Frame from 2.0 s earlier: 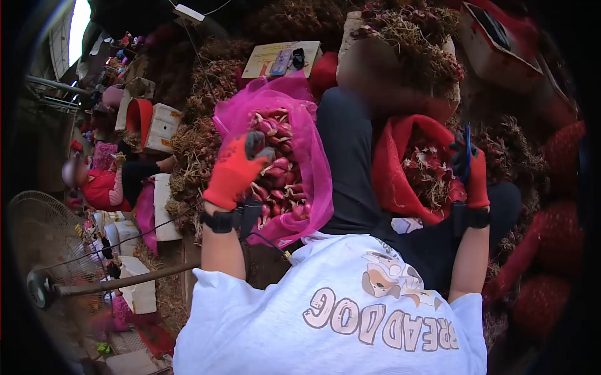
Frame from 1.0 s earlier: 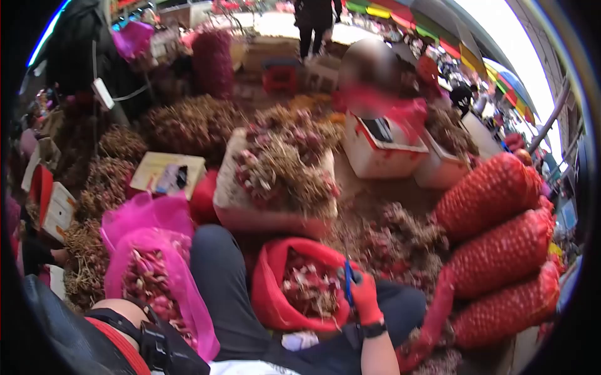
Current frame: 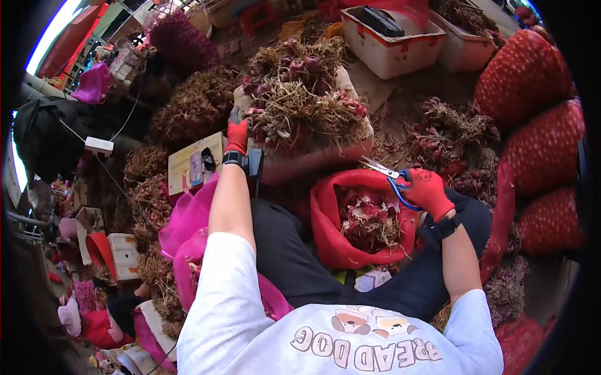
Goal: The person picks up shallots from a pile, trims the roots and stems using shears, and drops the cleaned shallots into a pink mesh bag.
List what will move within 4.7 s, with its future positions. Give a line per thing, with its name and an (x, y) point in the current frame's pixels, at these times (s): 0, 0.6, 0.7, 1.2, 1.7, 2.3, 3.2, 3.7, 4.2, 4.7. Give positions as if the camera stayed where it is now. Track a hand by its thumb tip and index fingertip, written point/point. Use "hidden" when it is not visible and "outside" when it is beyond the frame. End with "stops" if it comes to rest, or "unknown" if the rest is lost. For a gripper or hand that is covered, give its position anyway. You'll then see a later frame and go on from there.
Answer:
blue-handled shears: (393, 177) (369, 166) (338, 152) (262, 129) (320, 127) (399, 197) (390, 207) (379, 231) (367, 318) (470, 231)
red shallot: hidden hidden hidden (251, 142) (269, 129) (375, 221) (372, 236) (367, 220) (360, 204) (366, 202)
left hand: (246, 115)/(242, 110) (246, 131)/(244, 137) (249, 135)/(245, 139) (252, 145)/(251, 144) (246, 120)/(269, 115) (370, 235)/(375, 213) (367, 246)/(375, 243) (360, 227)/(369, 214) (354, 193)/(369, 190) (366, 213)/(369, 197)
right hand: (398, 188)/(409, 178) (371, 179)/(376, 166) (340, 168)/(344, 153) (258, 139)/(264, 129) (309, 140)/(310, 127) (391, 218)/(383, 213) (383, 225)/(380, 225) (380, 255)/(394, 244) (352, 348)/(371, 330) (472, 242)/(481, 235)

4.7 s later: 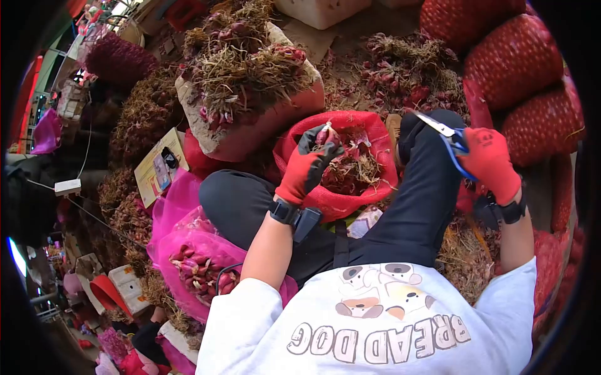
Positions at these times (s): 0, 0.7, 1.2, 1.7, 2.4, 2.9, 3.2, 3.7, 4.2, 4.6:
blue-handled shears: (450, 137) (350, 124) (347, 132) (355, 127) (339, 128) (343, 127) (343, 129) (345, 127) stops
red shallot: (327, 137) (334, 153) (329, 153) (338, 146) (333, 151) (331, 146) (327, 149) (330, 146) stops
left hand: (330, 148)/(328, 131) (335, 161)/(335, 142) (323, 151)/(327, 147) (333, 151)/(336, 140) (332, 161)/(334, 150) (324, 146)/(333, 138) (322, 151)/(328, 141) (323, 149)/(328, 146) (327, 151)/(328, 146) (330, 149)/(328, 140)
right hand: (456, 147)/(463, 138) (348, 148)/(342, 146) (342, 154)/(339, 147) (350, 147)/(346, 141) (343, 145)/(342, 140) (343, 148)/(336, 144) (340, 149)/(336, 144) (341, 145)/(340, 141) (341, 146)/(341, 140) (345, 144)/(340, 139)

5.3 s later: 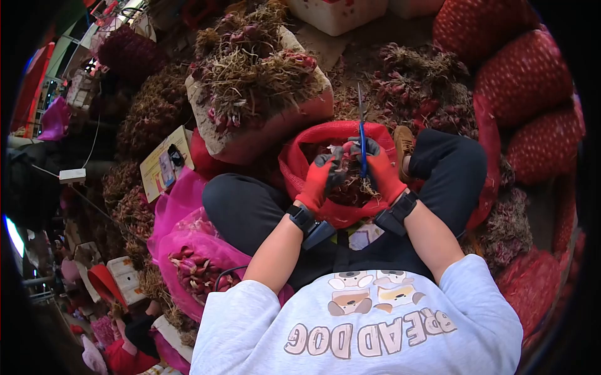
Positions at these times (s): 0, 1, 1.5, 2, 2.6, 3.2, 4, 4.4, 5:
blue-handled shears: (362, 132) (385, 128) (359, 146) (363, 135) (357, 145) (368, 160) (362, 175) (365, 177) (363, 172)
red shallot: (337, 156) (344, 171) (342, 159) (344, 164) (347, 163) (316, 142) (338, 153) stops
left hand: (336, 159)/(340, 161) (340, 178)/(340, 159) (346, 167)/(344, 152) (337, 158)/(339, 151) (342, 161)/(351, 153) (300, 152)/(306, 139) (342, 162)/(342, 152) (334, 157)/(335, 145) (334, 154)/(337, 138)
right hand: (354, 149)/(349, 142) (373, 136)/(366, 134) (360, 147)/(353, 152) (355, 156)/(353, 148) (352, 153)/(349, 148) (365, 177)/(372, 164) (361, 188)/(374, 177) (367, 191)/(371, 184) (368, 190)/(372, 182)

